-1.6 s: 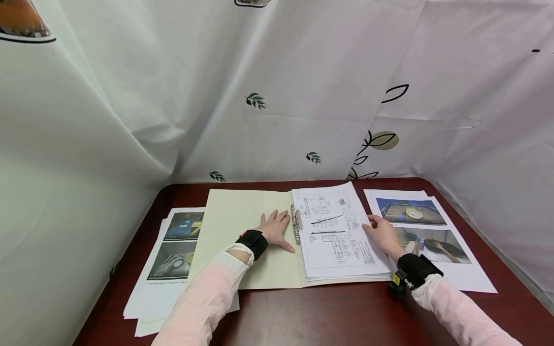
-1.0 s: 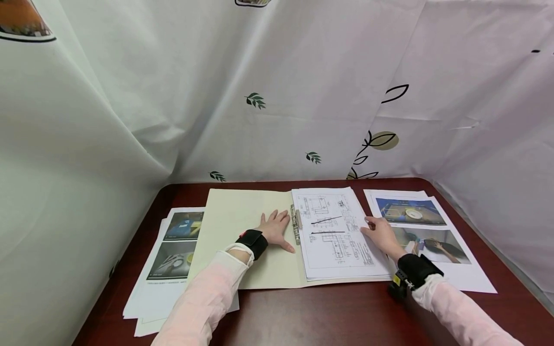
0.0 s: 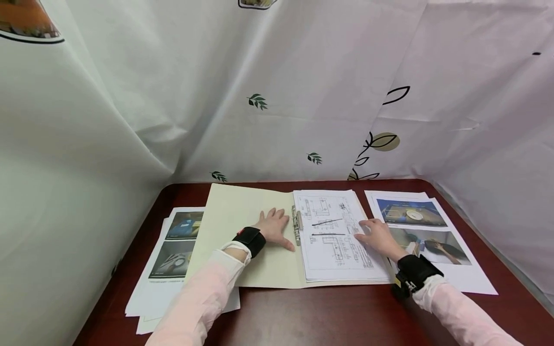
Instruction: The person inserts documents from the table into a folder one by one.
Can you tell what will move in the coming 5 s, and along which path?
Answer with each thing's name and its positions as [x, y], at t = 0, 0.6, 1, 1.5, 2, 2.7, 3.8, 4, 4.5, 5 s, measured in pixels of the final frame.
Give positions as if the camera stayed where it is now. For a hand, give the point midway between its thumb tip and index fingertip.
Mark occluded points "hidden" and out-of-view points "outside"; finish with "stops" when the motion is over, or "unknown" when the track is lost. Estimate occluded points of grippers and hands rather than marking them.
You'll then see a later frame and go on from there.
photo sheet showing yellow items: [174, 252] [174, 252] [174, 252] [178, 250] [177, 247] [178, 238] [185, 167] [194, 158] [235, 164] [280, 174]
left hand: [292, 232] [204, 198] [173, 222] [171, 235] [160, 233] [159, 211] [154, 142] [158, 134] [198, 141] [240, 155]
right hand: [362, 233] [363, 233] [363, 233] [363, 232] [362, 233] [362, 233] [362, 233] [362, 232] [350, 215] [319, 200]

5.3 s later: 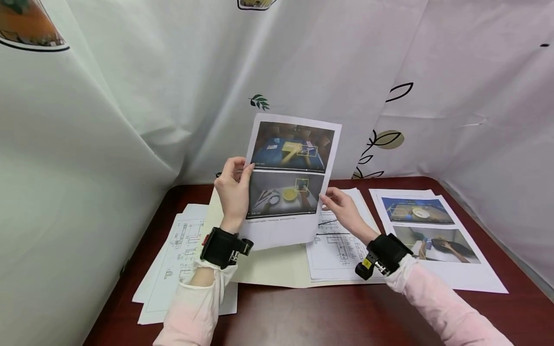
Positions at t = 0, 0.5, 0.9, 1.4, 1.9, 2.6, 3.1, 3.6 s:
photo sheet showing yellow items: [288, 183] [296, 193] [314, 200] [340, 211] [347, 219] [342, 224] [341, 229] [341, 230]
left hand: [250, 163] [257, 177] [268, 188] [290, 213] [297, 234] [300, 240] [300, 240] unknown
right hand: [323, 198] [336, 197] [353, 203] [378, 213] [385, 220] [378, 224] stops

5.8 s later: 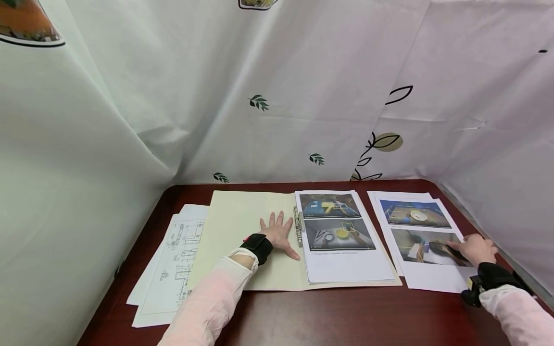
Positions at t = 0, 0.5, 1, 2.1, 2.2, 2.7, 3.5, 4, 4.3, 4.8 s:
photo sheet showing plate and pan: hidden [428, 236] hidden [418, 212] [408, 213] [373, 223] [348, 228] [341, 228] stops

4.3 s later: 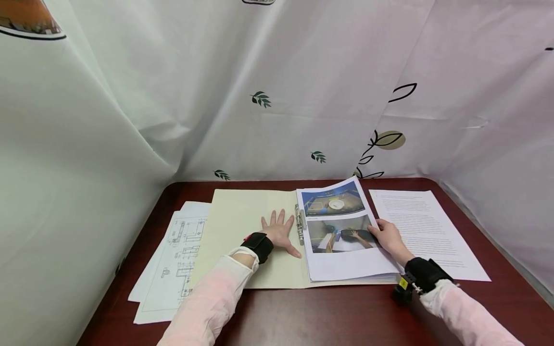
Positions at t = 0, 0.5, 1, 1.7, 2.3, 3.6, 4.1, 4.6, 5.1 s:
technical drawing sheet: [182, 258] [182, 258] [182, 258] [182, 258] [182, 258] [182, 262] [177, 255] [172, 209] [176, 150]

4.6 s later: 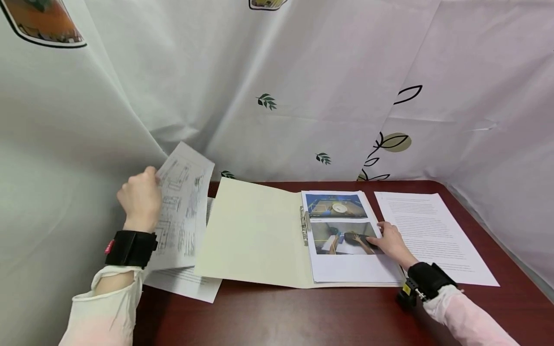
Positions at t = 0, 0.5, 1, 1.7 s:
technical drawing sheet: [178, 208] [183, 150] [238, 156] [254, 167]
left hand: [152, 177] [154, 121] [198, 136] [218, 151]

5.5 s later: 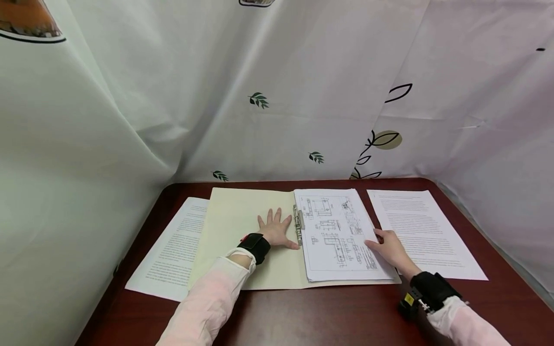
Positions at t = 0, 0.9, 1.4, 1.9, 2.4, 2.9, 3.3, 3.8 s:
printed text sheet: [418, 231] [418, 231] [418, 231] [418, 231] [420, 230] [419, 229] [425, 210] hidden
right hand: [377, 239] [390, 226] [445, 226] [463, 244] [462, 246] [470, 236] [480, 226] unknown

